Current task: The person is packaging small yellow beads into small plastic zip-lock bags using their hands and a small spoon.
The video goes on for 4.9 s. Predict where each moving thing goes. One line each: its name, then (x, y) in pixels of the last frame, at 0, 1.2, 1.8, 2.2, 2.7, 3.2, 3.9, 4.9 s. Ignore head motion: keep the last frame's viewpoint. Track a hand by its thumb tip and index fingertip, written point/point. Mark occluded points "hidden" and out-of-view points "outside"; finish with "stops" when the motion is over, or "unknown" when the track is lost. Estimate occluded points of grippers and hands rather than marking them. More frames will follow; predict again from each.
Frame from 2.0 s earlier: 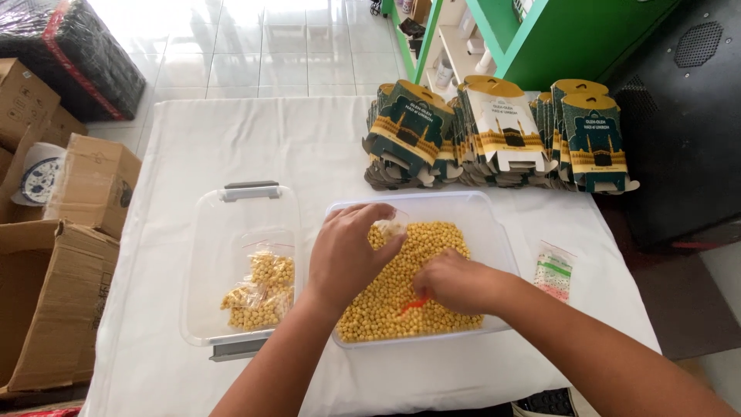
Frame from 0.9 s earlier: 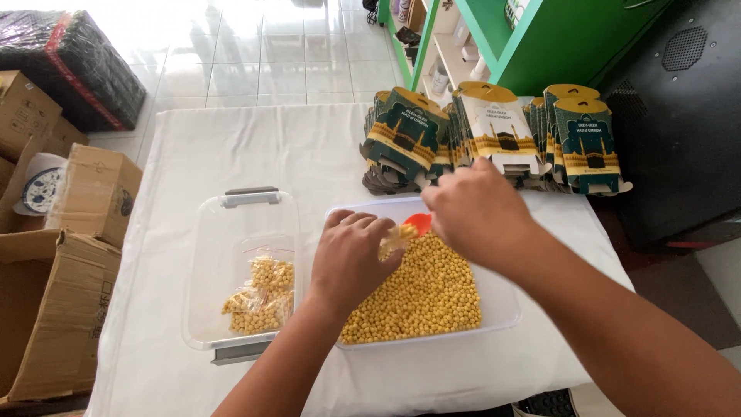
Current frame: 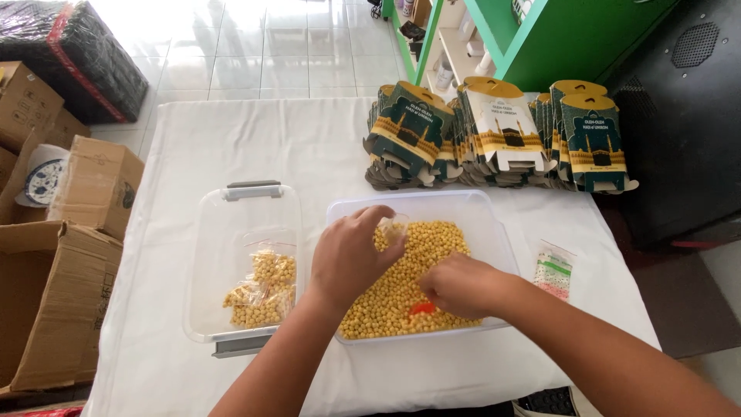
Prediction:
small red plastic spoon: (427, 306) (442, 225) (411, 285) stops
small clear zip-lock bag: (391, 233) (393, 234) (395, 226) (403, 230) (408, 238) (408, 246) (410, 245) (406, 237)
left hand: (402, 238)/(391, 215) (406, 241)/(391, 223) (409, 232)/(387, 221) (393, 223)/(395, 223) (406, 236)/(399, 228) (401, 229)/(397, 240) (403, 228)/(401, 236) (402, 227)/(402, 230)
right hand: (436, 298)/(439, 303) (460, 221)/(470, 229) (387, 244)/(398, 251) (405, 238)/(409, 239) (401, 239)/(411, 245) (414, 237)/(417, 243) (412, 235)/(415, 242) (404, 228)/(408, 234)

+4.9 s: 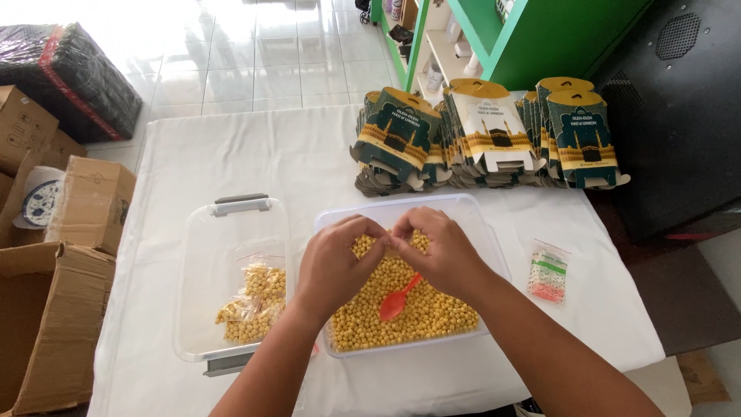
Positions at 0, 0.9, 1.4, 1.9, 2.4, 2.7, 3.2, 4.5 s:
small clear zip-lock bag: (390, 247) (360, 239) (255, 290) hidden hidden hidden hidden hidden
small clear zip-lock bag: hidden hidden hidden hidden (292, 355) (284, 359) (321, 337) (398, 252)
left hand: (385, 237)/(386, 240) (356, 228)/(359, 231) (250, 280)/(255, 251) (305, 372)/(303, 359) (290, 375)/(287, 374) (280, 373)/(270, 379) (319, 330)/(338, 324) (397, 249)/(399, 234)
right hand: (387, 238)/(393, 244) (379, 243)/(389, 194) (380, 254)/(381, 204) (381, 260)/(375, 220) (380, 262)/(373, 222) (385, 264)/(378, 231) (390, 286)/(388, 260) (404, 261)/(404, 255)

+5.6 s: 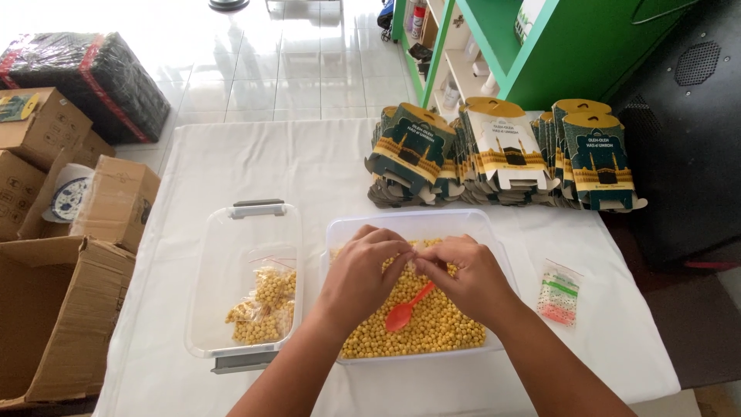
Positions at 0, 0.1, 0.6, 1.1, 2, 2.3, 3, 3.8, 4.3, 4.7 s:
small red plastic spoon: (411, 305) (411, 305) (411, 305) (411, 305) (411, 305) (411, 305) (413, 304) (410, 310) (409, 314) (453, 256)
small clear zip-lock bag: (413, 258) (413, 261) (412, 270) (415, 267) (416, 269) (417, 268) (396, 243) (390, 244) (394, 247) (397, 255)
left hand: (409, 256)/(410, 256) (410, 257)/(408, 257) (413, 270)/(404, 273) (416, 270)/(405, 273) (431, 284)/(425, 248) (426, 280)/(422, 251) (412, 251)/(409, 229) (409, 248)/(402, 225) (409, 255)/(401, 231) (407, 262)/(402, 245)
right hand: (411, 260)/(416, 271) (408, 262)/(414, 269) (415, 261)/(427, 285) (415, 259)/(422, 265) (421, 257)/(432, 276) (417, 259)/(433, 276) (426, 290)/(423, 299) (412, 268)/(408, 274) (417, 305)/(415, 312) (458, 250)/(452, 259)

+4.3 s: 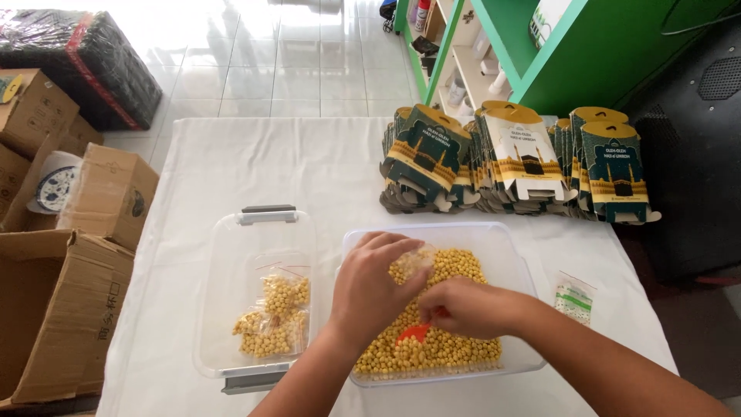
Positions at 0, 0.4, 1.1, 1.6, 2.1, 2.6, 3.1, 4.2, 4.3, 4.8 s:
small red plastic spoon: (423, 328) (477, 273) (475, 233) (429, 319) (437, 330) (437, 326) (475, 256) (437, 315) (440, 329) (475, 272)
small clear zip-lock bag: (415, 263) (415, 270) (408, 263) (404, 252) (407, 261) (409, 267) (415, 275) (405, 256) (406, 256) (416, 273)
left hand: (431, 272)/(422, 246) (426, 278)/(420, 259) (425, 267)/(414, 247) (423, 260)/(413, 239) (427, 267)/(416, 246) (429, 274)/(419, 253) (431, 279)/(420, 259) (428, 263)/(411, 245) (426, 266)/(411, 246) (430, 281)/(417, 262)
right hand: (433, 321)/(430, 327) (483, 269)/(475, 277) (490, 231)/(489, 240) (449, 306)/(441, 315) (449, 319)/(441, 327) (450, 320)/(443, 324) (485, 248)/(483, 256) (454, 303)/(448, 317) (453, 317)/(452, 326) (484, 268)/(475, 276)

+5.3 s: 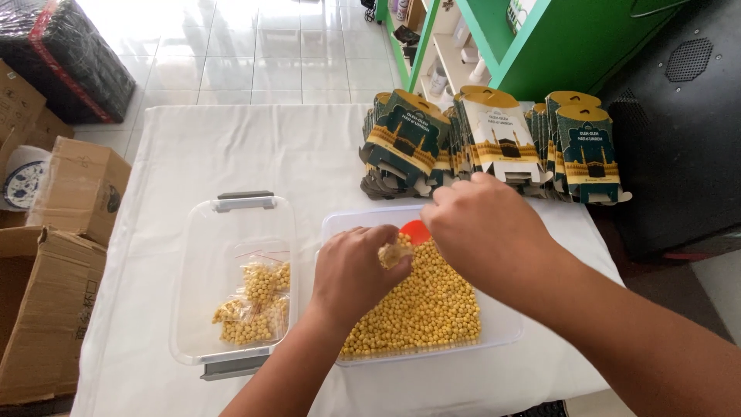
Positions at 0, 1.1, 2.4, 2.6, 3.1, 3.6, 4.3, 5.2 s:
small red plastic spoon: (421, 229) (402, 289) stops
small clear zip-lock bag: (395, 251) (396, 235) (404, 243) (403, 243) (403, 248) (401, 239) (318, 219) hidden
left hand: (408, 259)/(394, 238) (393, 223)/(387, 225) (398, 228)/(397, 233) (396, 230)/(397, 234) (401, 237)/(400, 239) (391, 229)/(391, 234) (337, 221)/(317, 212) (309, 381)/(309, 373)
right hand: (441, 217)/(448, 226) (400, 242)/(411, 241) (410, 227)/(410, 230) (408, 230)/(411, 232) (404, 236)/(406, 235) (411, 228)/(414, 232) (407, 227)/(407, 214) (401, 241)/(402, 232)

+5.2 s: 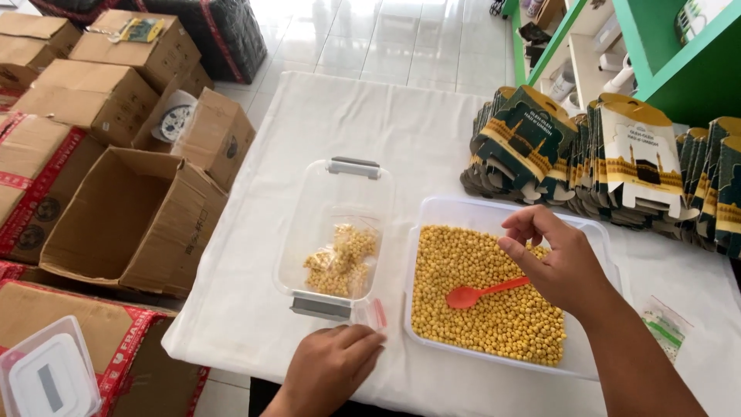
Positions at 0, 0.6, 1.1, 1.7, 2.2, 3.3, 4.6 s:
small clear zip-lock bag: hidden (366, 318) (376, 342) (510, 245) (497, 218) (504, 243) (504, 241)
left hand: (381, 346)/(382, 339) (359, 330)/(357, 324) (365, 359)/(367, 351) (509, 236)/(511, 244) (496, 218)/(494, 197) (505, 241)/(499, 247) (501, 237)/(488, 249)
right hand: (504, 240)/(506, 233) (504, 242)/(506, 232) (501, 245)/(501, 238) (511, 240)/(514, 253) (508, 229)/(511, 235) (506, 238)/(505, 249) (510, 231)/(501, 238)

